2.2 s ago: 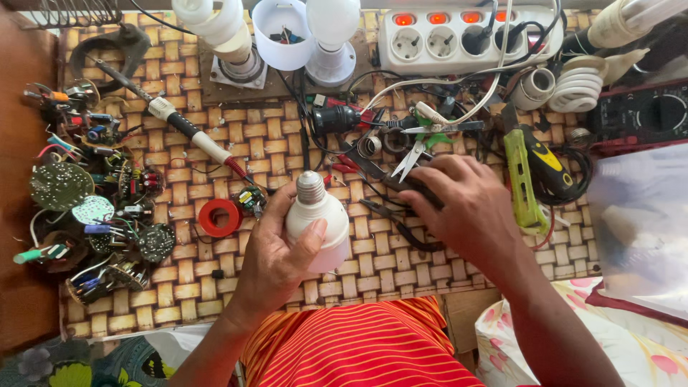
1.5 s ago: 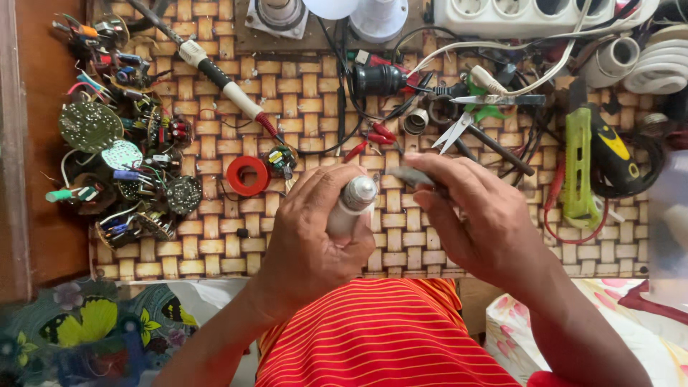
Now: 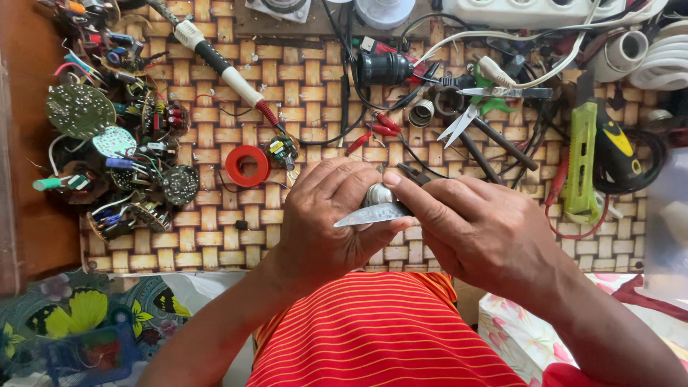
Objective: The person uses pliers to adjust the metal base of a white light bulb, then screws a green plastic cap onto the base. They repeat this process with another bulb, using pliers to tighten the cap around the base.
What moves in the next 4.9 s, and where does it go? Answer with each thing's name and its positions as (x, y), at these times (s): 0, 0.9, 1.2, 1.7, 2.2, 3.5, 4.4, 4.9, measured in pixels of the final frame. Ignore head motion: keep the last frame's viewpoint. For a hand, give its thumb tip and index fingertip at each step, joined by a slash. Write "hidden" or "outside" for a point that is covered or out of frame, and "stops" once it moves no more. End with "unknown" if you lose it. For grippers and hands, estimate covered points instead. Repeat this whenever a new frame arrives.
white LED light bulb: (371, 213) (358, 186) (355, 189) (347, 195) (355, 192) (359, 190) (377, 248) (366, 213)
knife with wooden handle: (400, 211) (454, 70) (463, 62) (397, 168) (404, 192) stops
metal crimping pliers with ring head: (484, 134) (484, 134) (484, 134) (484, 134) (481, 130) (419, 171) (440, 177) (496, 147)
silver screw base with white tip: (380, 196) (366, 163) (364, 165) (349, 166) (358, 152) (389, 151) (412, 161) (477, 125)
left hand: (410, 227)/(385, 176) (393, 192)/(369, 160) (390, 205)/(360, 160) (388, 217)/(354, 160) (392, 213)/(368, 154) (397, 213)/(372, 138) (402, 275)/(413, 218) (402, 255)/(400, 190)
right hand: (424, 209)/(391, 179) (466, 102)/(457, 55) (465, 67)/(478, 71) (395, 184)/(407, 145) (482, 148)/(495, 141) (428, 189)/(412, 166) (443, 169)/(433, 144) (499, 165)/(502, 122)

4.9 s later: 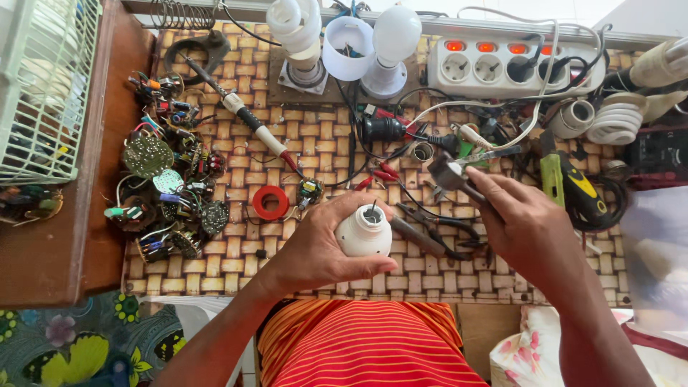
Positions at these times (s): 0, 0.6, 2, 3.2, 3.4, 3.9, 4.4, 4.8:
white LED light bulb: (363, 236) (366, 229) (367, 227) (361, 224) (358, 236) (363, 276) (368, 272) (365, 257)
metal crimping pliers with ring head: (468, 187) (448, 201) (468, 184) (455, 205) stops
silver screw base with white tip: (453, 171) (429, 189) (442, 182) (445, 176) (424, 253) hidden hidden hidden
left hand: (393, 270)/(391, 219) (393, 254)/(387, 206) (396, 250)/(384, 203) (386, 245)/(374, 199) (385, 258)/(370, 209) (397, 294)/(377, 244) (406, 290)/(386, 239) (389, 263)/(385, 231)
right hand: (473, 203)/(471, 169) (483, 221)/(453, 188) (463, 193)/(458, 168) (446, 182)/(449, 177) (435, 260)/(433, 255) (407, 274)/(401, 264) (389, 250)/(385, 246) (396, 236)/(392, 235)

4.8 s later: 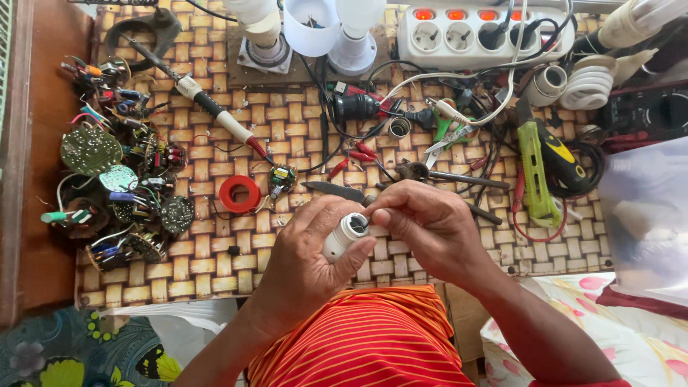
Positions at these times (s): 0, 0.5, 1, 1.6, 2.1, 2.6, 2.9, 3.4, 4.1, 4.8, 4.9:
white LED light bulb: (344, 239) (340, 233) (339, 232) (343, 227) (345, 228) (376, 206) (415, 185) (519, 161) (544, 159) (485, 179) (473, 184)
hollow silver screw base: (399, 128) (397, 128) (398, 179) (395, 187) (390, 193) (415, 152) (435, 151) (425, 148) (412, 145) stops
screw base with green cap: (589, 133) (589, 133) (589, 133) (589, 133) (589, 133) (589, 133) (589, 133) hidden hidden (540, 133) (529, 139)
left hand: (371, 242)/(364, 210) (369, 237)/(355, 209) (368, 235)/(356, 207) (372, 231)/(359, 203) (372, 232)/(360, 206) (406, 199)/(388, 185) (444, 171)/(427, 152) (575, 146)/(546, 134) (601, 135)/(571, 135) (528, 164)/(502, 149) (513, 170)/(490, 153)
right hand: (376, 213)/(372, 214) (396, 142)/(402, 123) (417, 174)/(406, 184) (414, 187)/(410, 194) (404, 204)/(389, 173) (427, 162)/(426, 135) (448, 154)/(460, 122) (618, 122)/(619, 114) (581, 144)/(575, 141) (556, 147)/(559, 116) (530, 159)/(538, 119)

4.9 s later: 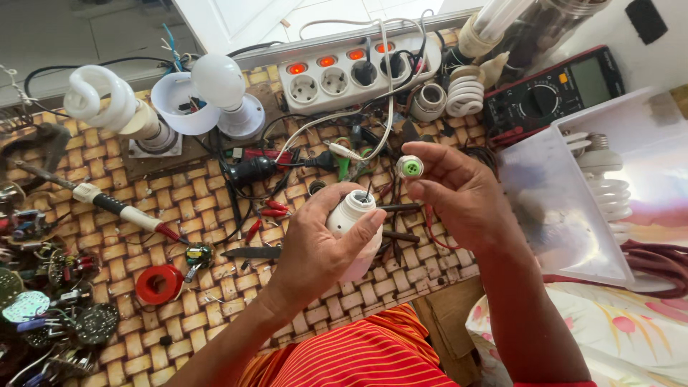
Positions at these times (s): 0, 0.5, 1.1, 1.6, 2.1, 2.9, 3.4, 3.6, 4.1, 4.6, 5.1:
white LED light bulb: (354, 231) (319, 262) (288, 296) (277, 308) (271, 311) (278, 322) (279, 313) (277, 313) (278, 311) (275, 311) (247, 313)
screw base with green cap: (410, 167) (361, 193) (337, 224) (325, 245) (324, 232) (296, 221) (302, 222) (303, 222) (302, 224) (292, 236) (251, 269)
left hand: (380, 213)/(366, 196) (347, 258)/(330, 231) (303, 279)/(310, 252) (292, 283)/(304, 265) (286, 289)/(299, 277) (275, 302)/(303, 282) (258, 285)/(309, 262) (256, 280)/(306, 265) (259, 275)/(305, 269) (262, 285)/(298, 267) (264, 323)/(271, 268)
right hand: (412, 186)/(412, 147) (370, 199)/(350, 176) (313, 236)/(307, 224) (289, 246)/(297, 244) (293, 243)/(305, 249) (305, 214)/(284, 211) (312, 213)/(288, 213) (314, 214)/(290, 212) (312, 218)/(289, 213) (302, 239)/(283, 221) (261, 277)/(241, 258)

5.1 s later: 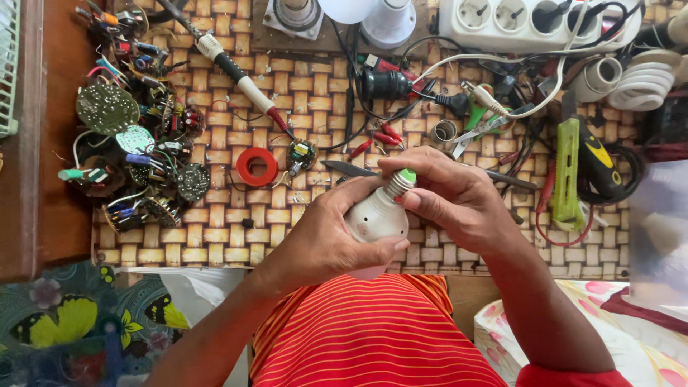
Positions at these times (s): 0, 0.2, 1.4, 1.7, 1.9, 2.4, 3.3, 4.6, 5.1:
white LED light bulb: (377, 226) (370, 220) (373, 225) (371, 222) (367, 218) (363, 216) (360, 219) (361, 215) (287, 203)
screw base with green cap: (401, 183) (393, 185) (390, 192) (389, 190) (389, 186) (390, 182) (391, 193) (397, 192) (303, 148)
left hand: (404, 241)/(408, 190) (395, 243)/(392, 182) (401, 235)/(377, 182) (398, 238)/(376, 182) (392, 240)/(375, 184) (388, 232)/(372, 177) (392, 241)/(376, 181) (390, 241)/(385, 194) (308, 204)/(296, 155)
right hand: (408, 195)/(383, 169) (396, 201)/(377, 166) (389, 212)/(378, 177) (397, 194)/(379, 169) (398, 194)/(377, 171) (396, 192)/(381, 171) (398, 212)/(388, 179) (406, 201)/(392, 181) (392, 199)/(398, 187)

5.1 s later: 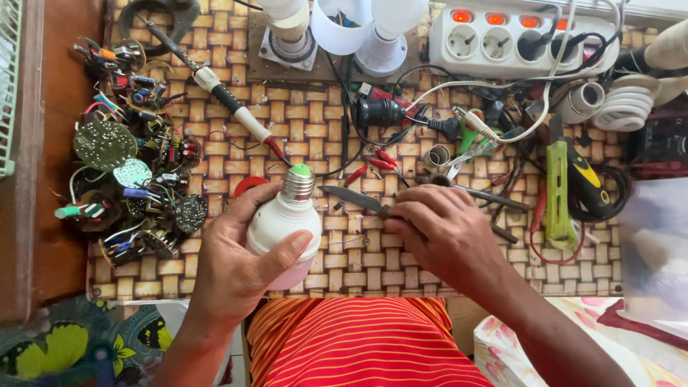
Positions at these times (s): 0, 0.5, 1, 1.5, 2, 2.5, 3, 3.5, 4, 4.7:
white LED light bulb: (284, 236) (309, 231) (349, 231) (357, 241) (356, 232) (349, 229) (346, 224) (350, 218) (365, 210) (373, 204)
metal crimping pliers with ring head: (460, 189) (460, 189) (463, 192) (468, 178) (433, 197) (412, 199) (403, 199) (406, 199) (420, 193) (421, 189)
screw base with green cap: (299, 182) (326, 175) (369, 175) (388, 193) (389, 197) (377, 197) (375, 188) (381, 188) (398, 179) (401, 176)
left hand: (305, 238)/(292, 187) (333, 235)/(321, 184) (369, 230)/(360, 182) (385, 246)/(372, 194) (390, 252)/(375, 196) (381, 246)/(361, 189) (378, 241)/(354, 183) (384, 241)/(344, 200) (398, 232)/(368, 183) (392, 215)/(363, 172)
right hand: (387, 228)/(393, 216) (430, 129)/(427, 121) (463, 210)/(472, 201) (465, 218)/(471, 202) (446, 220)/(411, 198) (414, 232)/(400, 214) (404, 228)/(399, 203) (400, 213)/(388, 185) (420, 210)/(408, 172) (421, 204)/(416, 175)

